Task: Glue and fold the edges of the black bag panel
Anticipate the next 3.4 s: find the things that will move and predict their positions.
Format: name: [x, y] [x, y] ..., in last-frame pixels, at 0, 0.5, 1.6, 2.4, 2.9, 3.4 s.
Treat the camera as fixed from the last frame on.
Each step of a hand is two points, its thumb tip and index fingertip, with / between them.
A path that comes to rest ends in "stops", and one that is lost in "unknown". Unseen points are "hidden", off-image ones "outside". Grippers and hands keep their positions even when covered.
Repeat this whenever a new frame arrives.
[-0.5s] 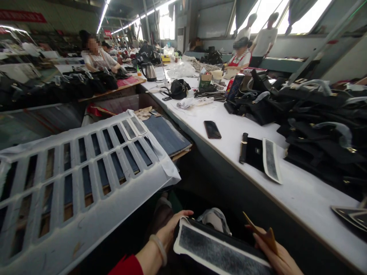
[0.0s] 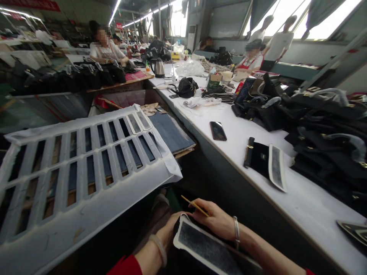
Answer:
black bag panel with white-edged strip: [212, 251] [205, 248] [208, 245] [201, 239] [201, 240] [208, 245]
yellow curved scraper tool: [197, 206] [193, 211] [212, 217] [191, 211] [193, 214] [194, 219]
right hand: [192, 214]/[190, 214] [188, 216]/[185, 220] [213, 227]/[218, 227] [171, 207]/[185, 199] [173, 208]/[188, 202] [175, 206]/[190, 206]

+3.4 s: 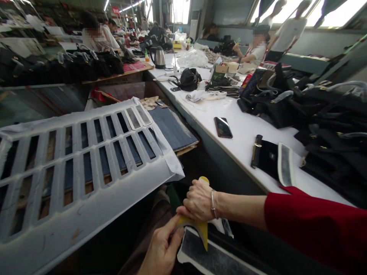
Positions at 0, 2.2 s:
yellow curved scraper tool: [199, 225] [216, 199]
right hand: [178, 211]/[193, 210] [214, 213]/[211, 205]

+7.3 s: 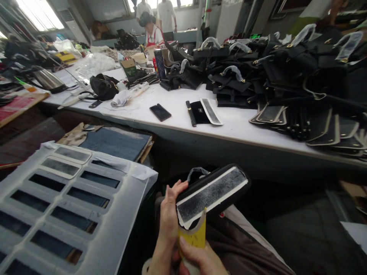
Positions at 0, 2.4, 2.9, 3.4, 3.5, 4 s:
black bag panel with white-edged strip: hidden [219, 192] [218, 192] [212, 195] [215, 194] hidden
yellow curved scraper tool: [194, 236] hidden hidden [226, 196] [212, 180] [171, 185]

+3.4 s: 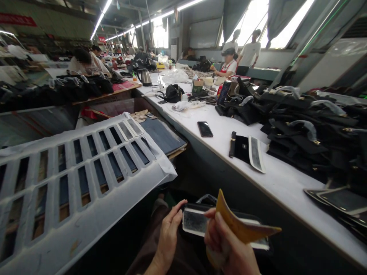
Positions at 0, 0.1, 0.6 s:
yellow curved scraper tool: [239, 227] [233, 203] [195, 186]
right hand: [215, 214]/[205, 217] [211, 191]/[202, 198] [180, 177]/[178, 185]

